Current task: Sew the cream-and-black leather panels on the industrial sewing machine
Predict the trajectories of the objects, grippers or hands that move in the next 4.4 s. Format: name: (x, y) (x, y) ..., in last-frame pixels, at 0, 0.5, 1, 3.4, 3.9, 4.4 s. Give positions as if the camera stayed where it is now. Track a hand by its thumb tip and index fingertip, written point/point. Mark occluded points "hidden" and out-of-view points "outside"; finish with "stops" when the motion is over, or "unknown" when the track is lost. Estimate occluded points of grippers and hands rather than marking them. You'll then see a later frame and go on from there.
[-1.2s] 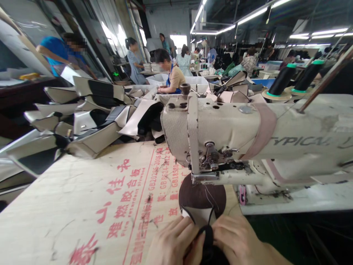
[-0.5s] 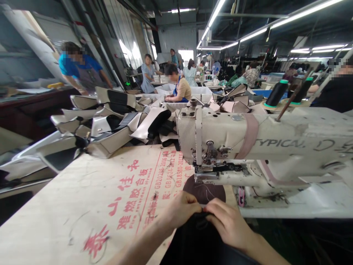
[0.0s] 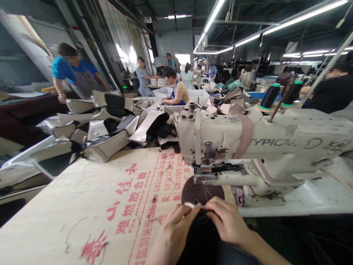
cream-and-black leather panel piece: (202, 241) (201, 233) (198, 236) (150, 208) (152, 208) (152, 200)
left hand: (188, 223)/(201, 207) (193, 210)/(202, 207) (193, 212)/(200, 206) (191, 181)/(187, 181) (194, 174)/(186, 170) (190, 173)/(186, 173)

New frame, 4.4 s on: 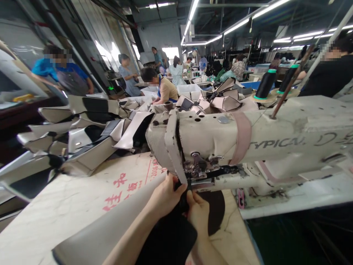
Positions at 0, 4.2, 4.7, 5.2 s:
right hand: (188, 191)/(182, 197) (303, 196)/(308, 180) (308, 194)/(309, 178) (192, 197)/(191, 190)

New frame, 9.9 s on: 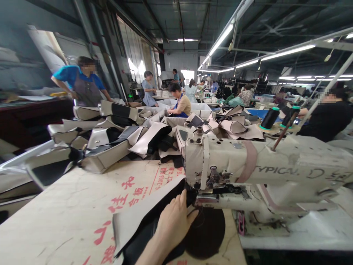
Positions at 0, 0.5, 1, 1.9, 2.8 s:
cream-and-black leather panel piece: (148, 221) (147, 216) (111, 246) (93, 255) (131, 211)
left hand: (193, 207)/(188, 191) (170, 205)/(180, 187) (151, 231)/(155, 225) (114, 252)/(140, 228) (160, 182)/(165, 181)

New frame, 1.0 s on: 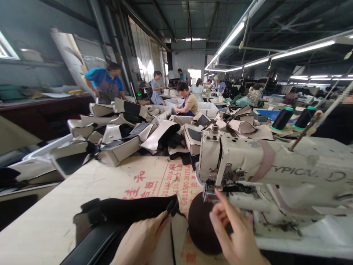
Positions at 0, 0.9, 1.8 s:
cream-and-black leather panel piece: (132, 230) (121, 234) (151, 199)
left hand: (167, 219)/(169, 215) (137, 234)/(158, 215) (177, 174)/(181, 174)
right hand: (222, 216)/(220, 197) (187, 214)/(182, 201) (203, 186)/(200, 186)

